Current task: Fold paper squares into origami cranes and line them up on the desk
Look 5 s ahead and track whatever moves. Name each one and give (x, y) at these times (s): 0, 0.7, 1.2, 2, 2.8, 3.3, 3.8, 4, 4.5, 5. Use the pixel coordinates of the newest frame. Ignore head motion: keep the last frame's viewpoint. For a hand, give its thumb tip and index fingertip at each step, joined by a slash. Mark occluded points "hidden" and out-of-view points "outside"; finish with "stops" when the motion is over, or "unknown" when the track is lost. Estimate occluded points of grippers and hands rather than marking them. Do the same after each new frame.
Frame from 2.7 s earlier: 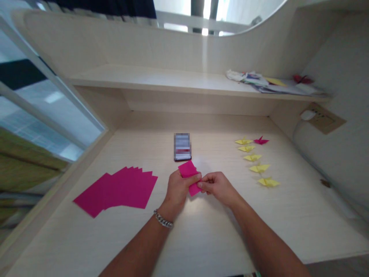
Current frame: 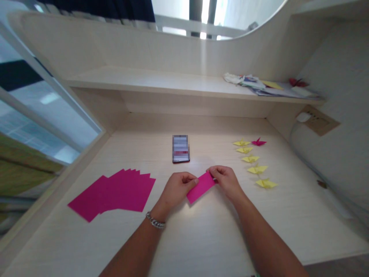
folded pink paper sheet: (201, 187) (195, 188) (194, 189) stops
left hand: (199, 181)/(201, 184) (199, 181)/(199, 178) (198, 181)/(200, 179) (196, 182)/(199, 180) (193, 178)/(197, 175) (195, 180)/(197, 172) (199, 179)/(196, 174) (198, 179)/(196, 175) stops
right hand: (209, 170)/(206, 174) (203, 179)/(203, 178) (204, 181)/(202, 177) (205, 185)/(201, 181) (201, 182)/(199, 179) (202, 184)/(200, 179) (200, 183)/(199, 177) (199, 182)/(198, 179) stops

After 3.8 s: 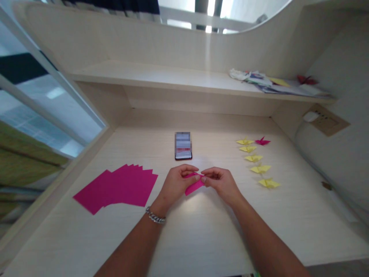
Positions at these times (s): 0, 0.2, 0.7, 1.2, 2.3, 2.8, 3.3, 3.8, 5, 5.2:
left hand: (201, 177)/(199, 171) (200, 176)/(198, 172) (201, 179)/(199, 172) (202, 182)/(199, 174) (202, 177)/(202, 177) (200, 175)/(201, 177) (200, 175)/(201, 178) stops
right hand: (202, 180)/(201, 174) (202, 180)/(200, 177) (202, 180)/(201, 177) (203, 180)/(200, 179) (205, 177)/(205, 173) (206, 176)/(205, 174) (205, 176)/(205, 176) (207, 173)/(205, 174) (203, 176)/(202, 179) (203, 177)/(202, 180)

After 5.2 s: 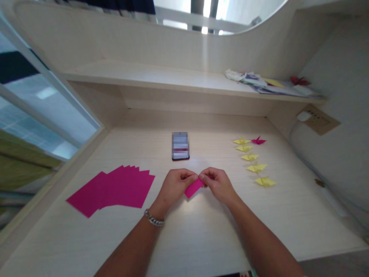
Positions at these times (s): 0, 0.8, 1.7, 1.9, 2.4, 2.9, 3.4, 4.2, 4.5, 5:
folded pink paper sheet: (193, 186) (191, 182) (191, 181) (191, 188) (203, 181) (196, 185) (192, 185) (197, 174) (197, 179) (194, 185)
left hand: (198, 176)/(199, 180) (192, 174)/(192, 178) (191, 173)/(192, 177) (195, 179)/(198, 183) (187, 179)/(190, 181) (196, 179)/(197, 183) (191, 179)/(194, 183) (195, 175)/(197, 175) (194, 177)/(200, 177) (192, 178)/(195, 175)
right hand: (201, 177)/(200, 180) (208, 176)/(207, 179) (208, 174)/(206, 175) (202, 180)/(202, 181) (215, 172)/(215, 175) (209, 177)/(208, 178) (213, 178)/(211, 181) (202, 177)/(200, 178) (204, 173)/(203, 175) (204, 180)/(200, 174)

